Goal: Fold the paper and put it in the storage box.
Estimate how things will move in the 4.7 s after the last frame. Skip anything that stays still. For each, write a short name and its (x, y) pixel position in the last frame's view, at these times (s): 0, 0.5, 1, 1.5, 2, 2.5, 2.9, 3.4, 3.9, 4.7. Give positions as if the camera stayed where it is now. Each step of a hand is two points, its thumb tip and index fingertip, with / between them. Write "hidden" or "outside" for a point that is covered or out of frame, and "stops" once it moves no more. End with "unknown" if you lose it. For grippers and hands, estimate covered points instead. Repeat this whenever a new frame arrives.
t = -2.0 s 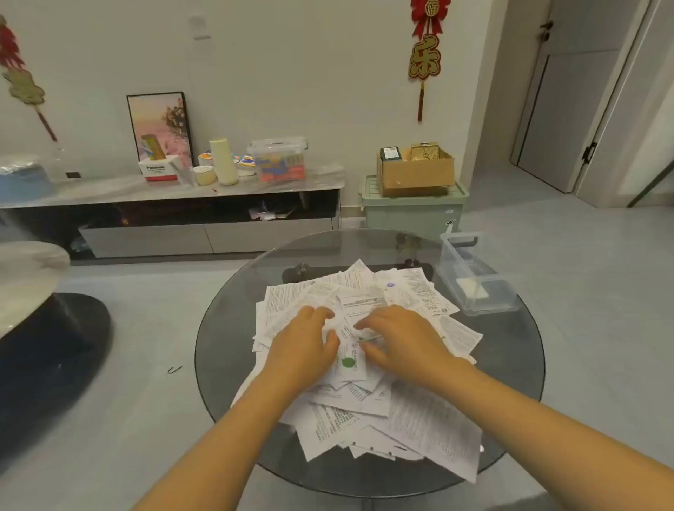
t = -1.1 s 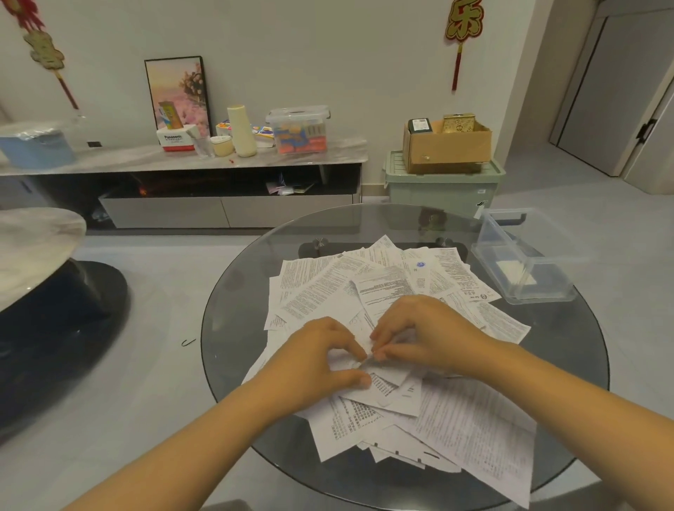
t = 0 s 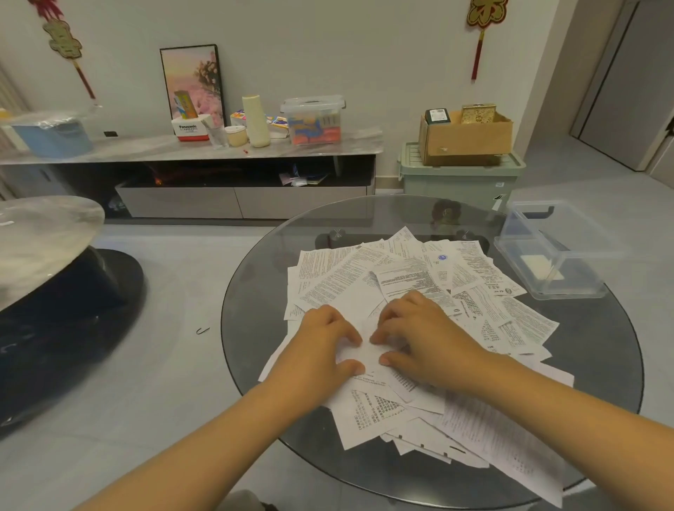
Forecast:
small white folded paper: (365, 353) (369, 340) (362, 335) (367, 332) (471, 301) (578, 319) (574, 321) (573, 317) (581, 317) (581, 317)
left hand: (368, 363)/(365, 329) (357, 333)/(362, 342) (356, 332)/(359, 315) (365, 333)/(359, 327) (458, 309)/(442, 290) (563, 333)/(556, 300) (537, 334)/(526, 302) (528, 316)/(518, 292) (419, 309)/(408, 292) (402, 322)/(394, 263)
right hand: (371, 351)/(361, 329) (375, 330)/(373, 336) (367, 324)/(358, 315) (374, 321)/(374, 315) (470, 295)/(478, 282) (586, 311)/(583, 301) (588, 318)/(576, 311) (570, 306)/(559, 295) (476, 298)/(469, 280) (436, 323)/(456, 326)

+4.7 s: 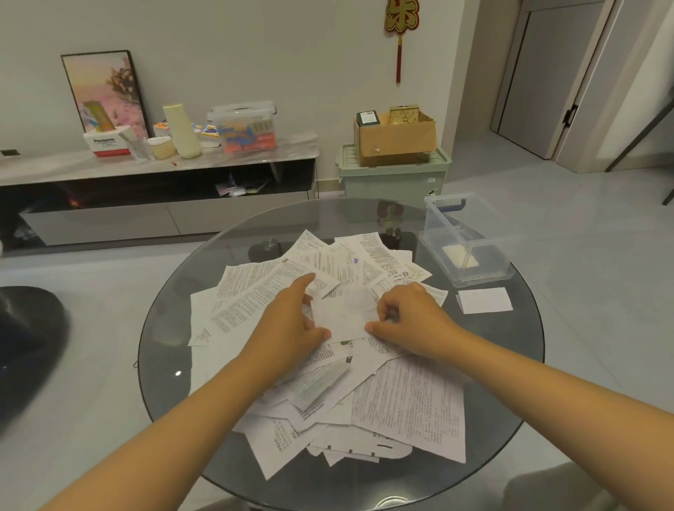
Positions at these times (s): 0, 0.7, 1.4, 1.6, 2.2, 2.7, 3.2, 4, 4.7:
white folded paper strip: (345, 314) (350, 316) (359, 306) (381, 286) (482, 281) (489, 303) (496, 304) (503, 298) (485, 290)
left hand: (331, 328)/(319, 269) (340, 304)/(338, 307) (352, 310)/(344, 310) (368, 286)/(365, 279) (455, 283)/(462, 280) (466, 305)/(469, 297) (471, 317)/(484, 301) (470, 318)/(483, 299) (453, 290)/(456, 275)
right hand: (364, 323)/(382, 325) (352, 302)/(353, 304) (359, 310)/(369, 308) (390, 284)/(392, 282) (497, 280)/(482, 281) (513, 301)/(490, 295) (498, 314)/(496, 301) (508, 290)/(499, 277) (483, 277)/(470, 291)

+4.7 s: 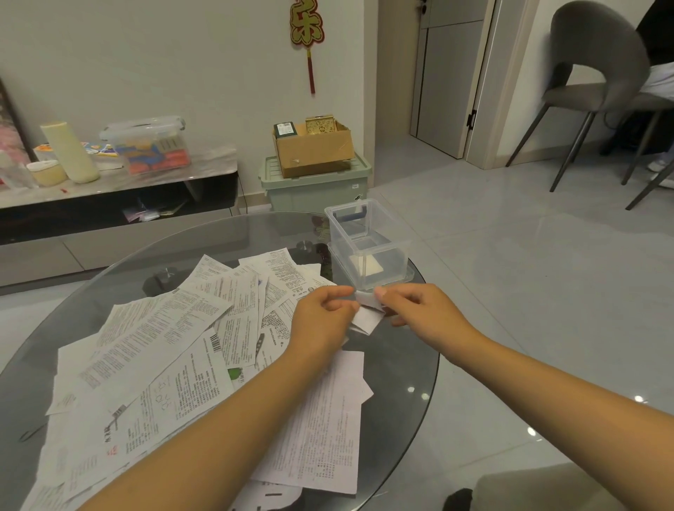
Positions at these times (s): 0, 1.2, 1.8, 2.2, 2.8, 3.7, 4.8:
white folded paper strip: (369, 301) (382, 309) (382, 306) (388, 305) (398, 303) stops
left hand: (352, 302)/(354, 286) (371, 332)/(386, 300) (378, 332)/(383, 295) (330, 306)/(336, 278) (202, 333)/(181, 317) (254, 359)/(245, 366) (244, 363)/(248, 346)
right hand: (375, 286)/(365, 301) (393, 301)/(383, 292) (394, 298)/(377, 286) (364, 274)/(351, 266) (264, 310)/(254, 299) (258, 340)/(276, 341) (248, 369)/(250, 344)

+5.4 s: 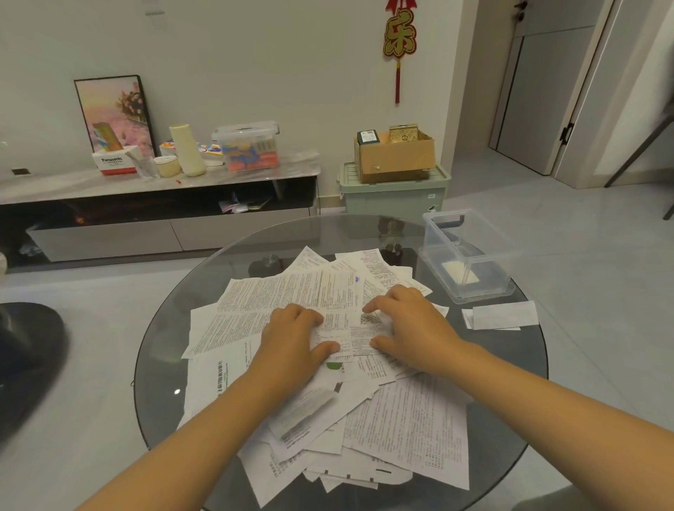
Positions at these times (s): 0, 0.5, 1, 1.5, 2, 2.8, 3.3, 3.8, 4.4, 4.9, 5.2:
folded printed paper slip: (349, 332) (343, 333) (367, 328) (373, 339) (420, 310) (510, 301) (489, 315) (480, 316) (486, 315) (492, 314) (492, 314)
left hand: (338, 336)/(324, 308) (329, 320)/(329, 303) (357, 306)/(370, 318) (370, 341)/(371, 314) (408, 302)/(407, 286) (468, 318)/(487, 298) (472, 321)/(480, 307) (485, 346)/(478, 329) (439, 307)/(444, 290) (362, 345)/(345, 315) (363, 335)/(354, 295)
right hand: (366, 332)/(358, 303) (352, 345)/(340, 334) (367, 304)/(375, 306) (371, 339)/(371, 310) (418, 299)/(419, 293) (509, 289)/(504, 281) (484, 303)/(483, 293) (498, 323)/(478, 318) (468, 293)/(444, 290) (391, 305)/(376, 298) (361, 320)/(350, 301)

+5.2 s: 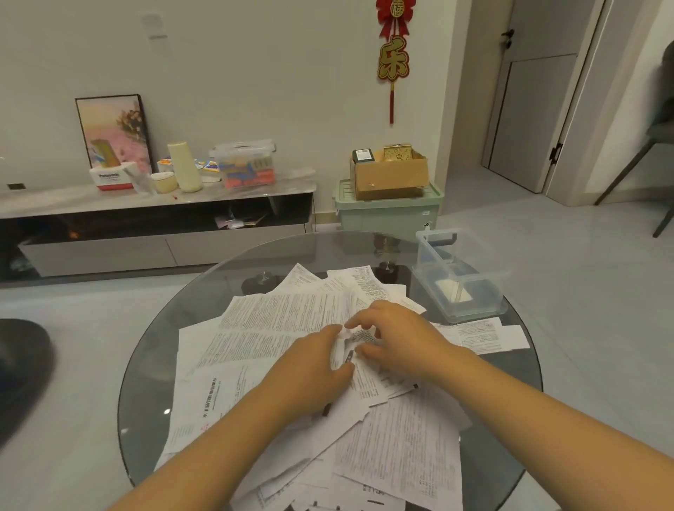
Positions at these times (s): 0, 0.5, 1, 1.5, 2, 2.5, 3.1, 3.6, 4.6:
creased printed leaflet: (352, 346) (349, 353) (385, 312) (345, 303) (339, 363) (355, 379) (376, 379) (355, 348) (350, 369)
printed sheet with blue logo: (276, 327) (303, 322) (308, 319) (313, 316) (318, 314) (328, 311) stops
left hand: (355, 356)/(346, 314) (363, 379)/(350, 321) (354, 328)/(374, 319) (302, 315)/(316, 310) (307, 354)/(282, 308) (334, 375)/(337, 335) (384, 430)/(387, 343) (347, 339)/(355, 322) (349, 361)/(349, 363)
right hand: (353, 340)/(342, 321) (378, 321)/(370, 324) (391, 296)/(404, 245) (378, 297)/(377, 293) (362, 359)/(356, 293) (376, 352)/(366, 326) (400, 336)/(391, 342) (388, 288)/(382, 312) (343, 382)/(345, 361)

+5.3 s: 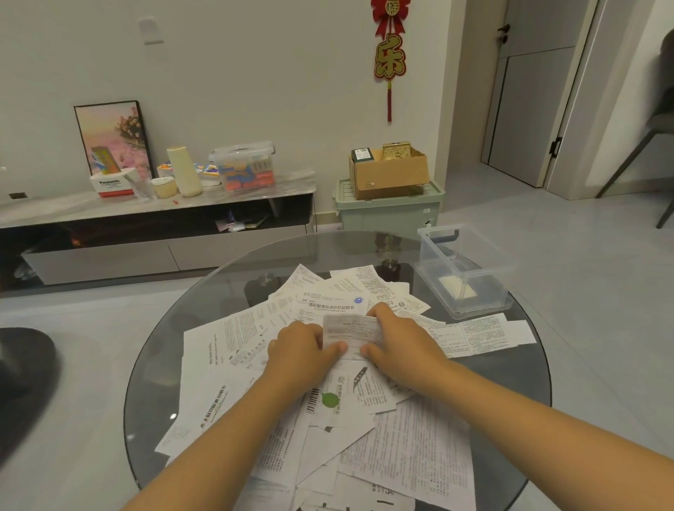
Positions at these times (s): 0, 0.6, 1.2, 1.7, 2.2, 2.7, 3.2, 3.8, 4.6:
folded printed paper slip: (474, 335) (474, 335) (474, 335) (474, 335) (474, 335) (463, 340) (454, 345) (461, 345) (455, 348)
creased printed leaflet: (352, 335) (355, 342) (360, 363) (359, 344) (367, 331) (446, 321) (496, 342) (479, 349) (478, 344)
left hand: (347, 338)/(333, 350) (344, 336)/(342, 339) (372, 383)/(357, 352) (358, 348)/(351, 327) (364, 335)/(371, 308) (437, 321)/(433, 301) (452, 347)/(443, 319) (464, 320)/(454, 305) (453, 337)/(455, 319)
right hand: (358, 340)/(362, 317) (359, 337)/(365, 321) (366, 351)/(363, 347) (362, 336)/(354, 312) (370, 314)/(372, 313) (442, 304)/(449, 300) (501, 328)/(507, 326) (478, 337)/(488, 335) (483, 326)/(485, 325)

